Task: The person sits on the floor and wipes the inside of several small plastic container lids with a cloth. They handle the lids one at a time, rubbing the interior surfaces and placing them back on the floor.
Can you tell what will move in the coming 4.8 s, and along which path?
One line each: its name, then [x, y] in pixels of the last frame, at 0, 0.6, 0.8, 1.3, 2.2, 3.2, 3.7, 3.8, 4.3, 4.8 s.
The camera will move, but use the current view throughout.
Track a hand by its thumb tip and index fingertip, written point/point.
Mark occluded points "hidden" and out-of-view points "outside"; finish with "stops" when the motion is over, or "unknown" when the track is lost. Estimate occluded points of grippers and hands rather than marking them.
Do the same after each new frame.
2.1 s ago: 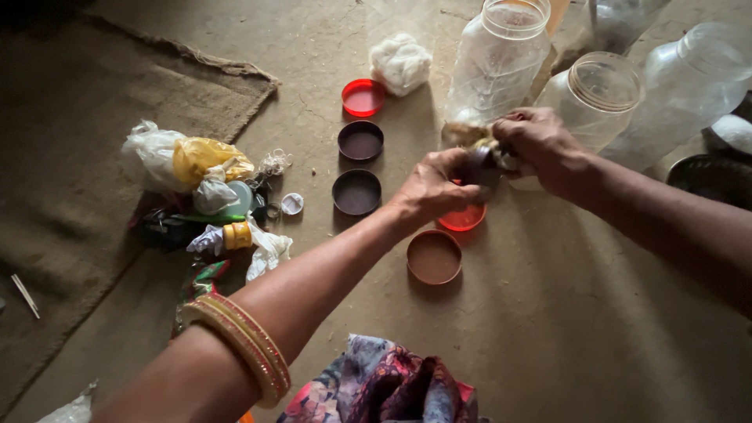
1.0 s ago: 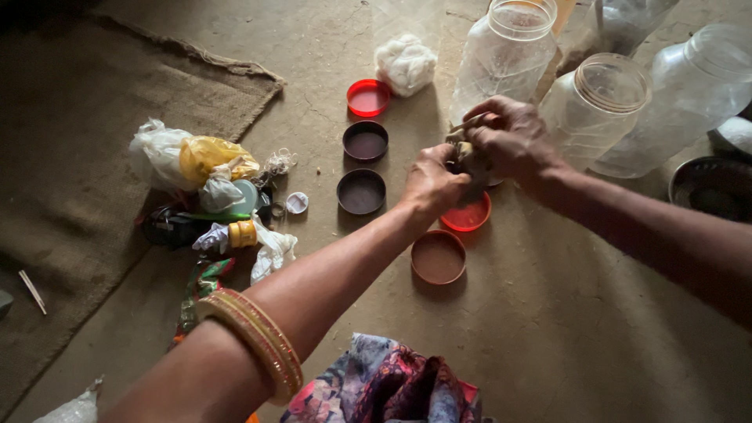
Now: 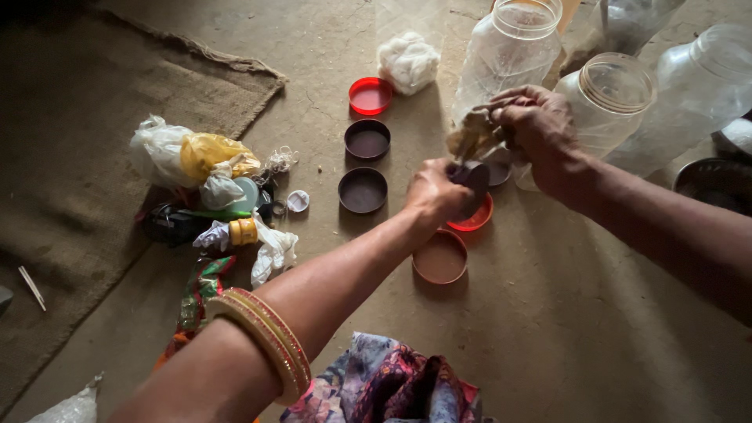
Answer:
small beige wiping cloth: [475, 133] [473, 145] [485, 148] [491, 168] [480, 151] [471, 145] [470, 156] [454, 157] [498, 138] [467, 140]
dark brown plastic lid: [470, 183] [470, 176] [472, 167] [451, 166] [466, 166] [467, 177] [464, 175] [459, 176] [468, 158] [460, 163]
left hand: [469, 194]/[463, 182] [469, 175]/[468, 160] [469, 180]/[466, 165] [453, 180]/[446, 167] [474, 173]/[470, 163] [468, 183]/[468, 174] [467, 182]/[464, 177] [463, 181]/[459, 173] [461, 175]/[465, 162] [471, 174]/[471, 171]
right hand: [499, 115]/[494, 102] [495, 130]/[483, 121] [501, 134]/[488, 125] [490, 137]/[487, 126] [467, 136]/[472, 131] [484, 162]/[464, 135] [466, 170]/[454, 154] [457, 169]/[444, 161] [500, 142]/[484, 125] [475, 157]/[449, 136]

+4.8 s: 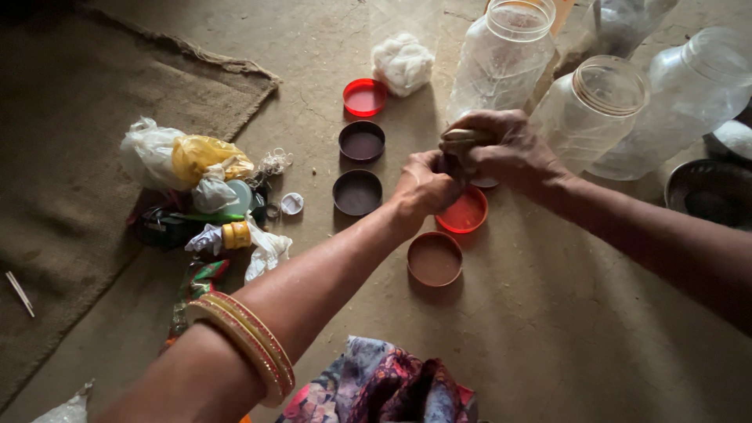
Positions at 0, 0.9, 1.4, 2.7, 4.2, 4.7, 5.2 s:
small beige wiping cloth: [463, 141] [476, 137] [473, 143] [473, 128] [500, 141] [438, 171] [456, 149]
dark brown plastic lid: [456, 165] [457, 162] [453, 163] [459, 161] [455, 160] [435, 165] [439, 169]
left hand: [467, 175]/[467, 173] [451, 177]/[462, 157] [451, 176]/[460, 165] [468, 170]/[467, 168] [461, 147]/[460, 136] [420, 133]/[432, 149] [424, 140]/[436, 150]
right hand: [471, 159]/[445, 137] [485, 165]/[462, 129] [478, 154]/[464, 136] [467, 132]/[462, 128] [487, 126]/[490, 133] [450, 172]/[430, 150] [455, 157]/[446, 137]

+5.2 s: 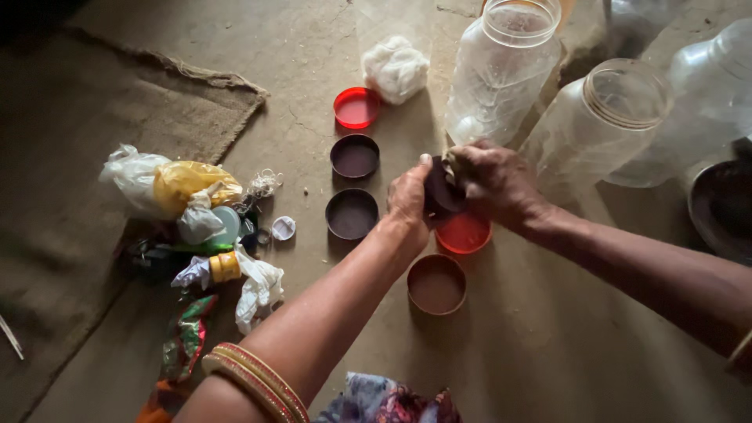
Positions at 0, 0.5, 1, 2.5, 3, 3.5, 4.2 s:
small beige wiping cloth: [458, 167] [453, 158] [443, 159] [489, 184] [500, 192] [500, 190] [509, 182]
dark brown plastic lid: [441, 188] [424, 149] [416, 133] [411, 144] stops
left hand: [423, 156]/[437, 165] [434, 160]/[434, 148] [423, 140]/[429, 141] [470, 188]/[474, 177] [483, 199]/[481, 189] [480, 201]/[480, 190] [489, 196]/[487, 182]
right hand: [457, 175]/[446, 154] [467, 154]/[455, 129] [457, 153]/[438, 147] [494, 203]/[477, 190] [501, 211]/[486, 198] [503, 206]/[490, 187] [503, 194]/[500, 173]

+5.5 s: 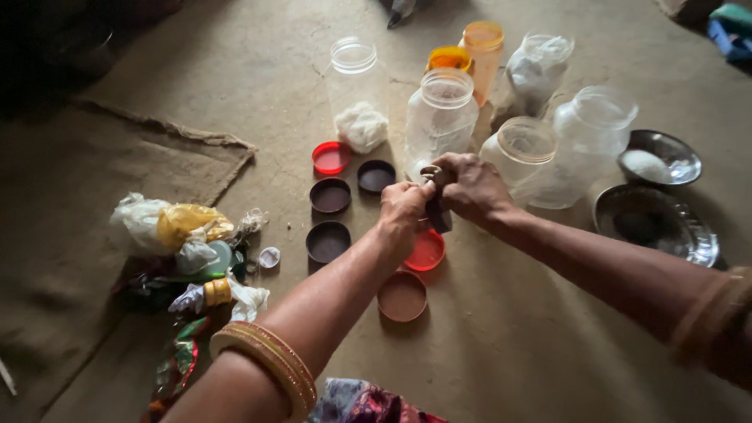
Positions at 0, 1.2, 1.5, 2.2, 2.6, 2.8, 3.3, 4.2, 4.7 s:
small beige wiping cloth: [435, 179] [432, 212] [430, 203] [421, 195] [438, 181] [444, 191] [426, 159] [419, 194] [427, 167]
dark brown plastic lid: [437, 211] [420, 223] [426, 226] [416, 209] [427, 204] [422, 192] [427, 215] [408, 187] [423, 198]
left hand: [433, 182]/[432, 191] [421, 197]/[423, 203] [423, 197]/[422, 205] [409, 176]/[413, 185] [419, 173]/[424, 183] [414, 168]/[420, 177] [416, 175]/[420, 195] [398, 166]/[407, 170] [409, 164]/[415, 173]
right hand: [434, 191]/[432, 167] [443, 221]/[431, 210] [437, 200]/[426, 181] [433, 201]/[420, 178] [451, 192]/[445, 171] [450, 196]/[447, 176] [439, 161]/[425, 143] [428, 212]/[428, 196] [432, 178]/[434, 161]

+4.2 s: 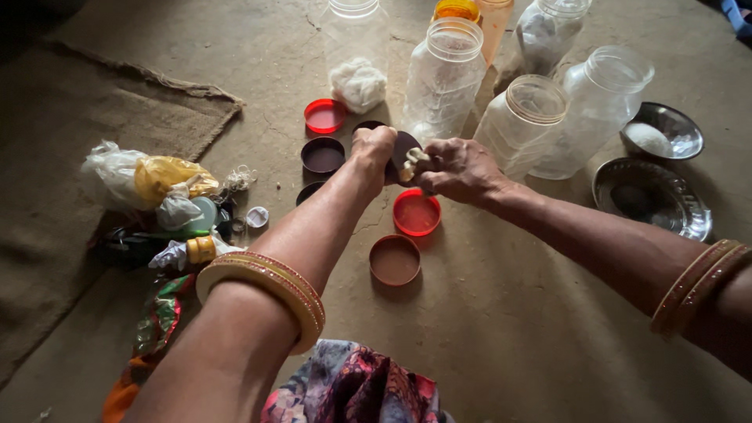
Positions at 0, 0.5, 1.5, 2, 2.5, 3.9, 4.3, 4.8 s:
small beige wiping cloth: [414, 163] [424, 136] [435, 153] [415, 140] [449, 155] [436, 135] [414, 130] [450, 131]
dark brown plastic lid: [402, 157] [417, 170] [413, 163] [413, 171] [411, 154] [418, 172] [409, 167] [417, 155]
left hand: [392, 134]/[402, 140] [405, 133]/[410, 144] [405, 134]/[412, 143] [398, 124]/[410, 143] [408, 131]/[411, 131] [428, 168]/[434, 156] [435, 157]/[432, 153] [420, 151]/[423, 139]
right hand: [422, 182]/[423, 166] [428, 147]/[430, 130] [440, 159]/[445, 146] [410, 145]/[414, 130] [439, 148]/[439, 152] [435, 122]/[435, 129] [416, 123]/[413, 123] [442, 126]/[436, 120]

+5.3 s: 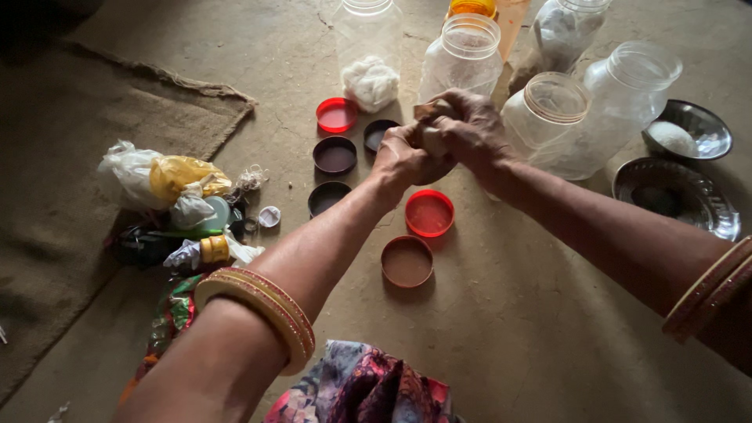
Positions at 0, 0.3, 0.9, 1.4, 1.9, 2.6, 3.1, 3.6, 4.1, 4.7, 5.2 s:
small beige wiping cloth: [430, 126] [465, 124] [432, 132] [469, 130] [429, 142] [424, 139] [430, 141] [424, 154] [425, 148] [438, 159] [427, 154]
dark brown plastic lid: [428, 161] [436, 154] [428, 167] [427, 129] [394, 139] [409, 152] [423, 160] [413, 155] [421, 181] [427, 156] [421, 165]
left hand: [457, 149]/[451, 142] [435, 153]/[437, 134] [444, 157]/[443, 144] [415, 119]/[417, 106] [370, 102]/[394, 117] [379, 111]/[422, 129] [400, 112]/[435, 131] [388, 101]/[424, 137] [406, 121]/[441, 148] [402, 123]/[428, 154] [390, 127]/[431, 144]
right hand: [438, 122]/[427, 108] [453, 123]/[459, 120] [435, 134]/[425, 120] [462, 119]/[463, 126] [430, 140]/[419, 130] [431, 153]/[415, 138] [427, 149]/[431, 126] [414, 169]/[414, 156] [416, 161]/[422, 138] [428, 169]/[435, 171] [429, 158]/[421, 138]

